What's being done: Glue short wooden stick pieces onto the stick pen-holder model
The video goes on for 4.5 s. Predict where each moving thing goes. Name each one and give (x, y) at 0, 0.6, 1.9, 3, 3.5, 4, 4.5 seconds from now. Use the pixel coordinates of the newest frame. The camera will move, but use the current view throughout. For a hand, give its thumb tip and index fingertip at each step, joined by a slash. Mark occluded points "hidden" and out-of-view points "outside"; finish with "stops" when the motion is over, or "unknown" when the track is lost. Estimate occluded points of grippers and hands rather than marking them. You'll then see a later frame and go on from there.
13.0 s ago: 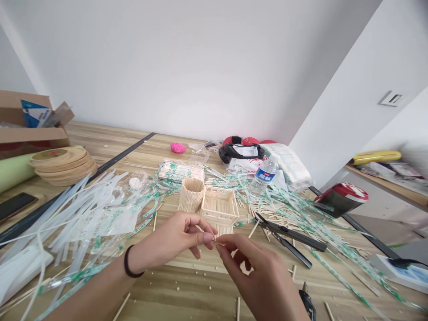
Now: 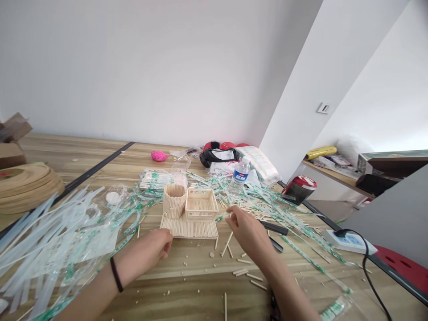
black hot glue gun: (275, 308) (275, 308) (209, 279) hidden (207, 291) stops
right hand: (231, 221)/(225, 215) (245, 274)/(240, 285) (201, 287)/(198, 318) unknown

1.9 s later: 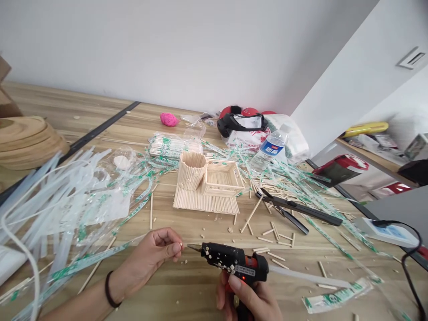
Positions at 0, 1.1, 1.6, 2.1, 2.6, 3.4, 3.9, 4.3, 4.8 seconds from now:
black hot glue gun: (235, 262) hidden (230, 272) (229, 272) (229, 272) (228, 272) (228, 272) (228, 273) (290, 267)

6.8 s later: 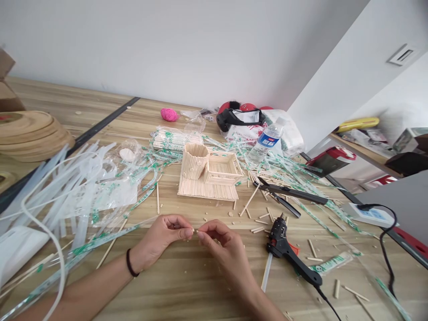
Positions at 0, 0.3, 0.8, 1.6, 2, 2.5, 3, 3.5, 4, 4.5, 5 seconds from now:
black hot glue gun: (284, 245) (284, 245) (284, 245) (284, 245) (284, 245) (284, 245) (284, 245) (284, 245) (284, 245) (278, 252) (293, 241)
left hand: (195, 231)/(192, 232) (195, 234)/(192, 234) (195, 234)/(192, 234) (195, 231)/(192, 234) (197, 233)/(193, 236) (197, 233)/(194, 235) (197, 236)/(195, 234) (197, 233)/(194, 234) (198, 235)/(194, 237) (198, 238)/(194, 241) (199, 239)/(194, 241)
right hand: (200, 231)/(199, 234) (199, 231)/(199, 234) (197, 233)/(197, 236) (202, 231)/(200, 231) (200, 234)/(199, 237) (198, 236)/(197, 240) (199, 235)/(198, 240) (199, 233)/(196, 237) (295, 270)/(295, 251) (288, 261)/(297, 263) (286, 251)/(285, 238)

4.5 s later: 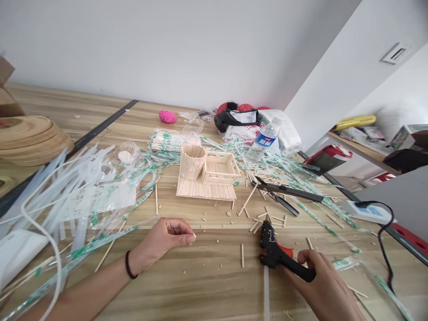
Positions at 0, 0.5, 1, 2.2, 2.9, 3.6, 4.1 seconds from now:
black hot glue gun: (274, 251) (288, 239) (241, 246) (239, 252) (239, 251) (240, 252) (267, 260)
right hand: (286, 259)/(295, 262) (283, 249)/(283, 236) (243, 259)/(231, 270) (242, 265)/(230, 268) (242, 265)/(231, 267) (241, 264)/(231, 271) (255, 266)/(252, 258)

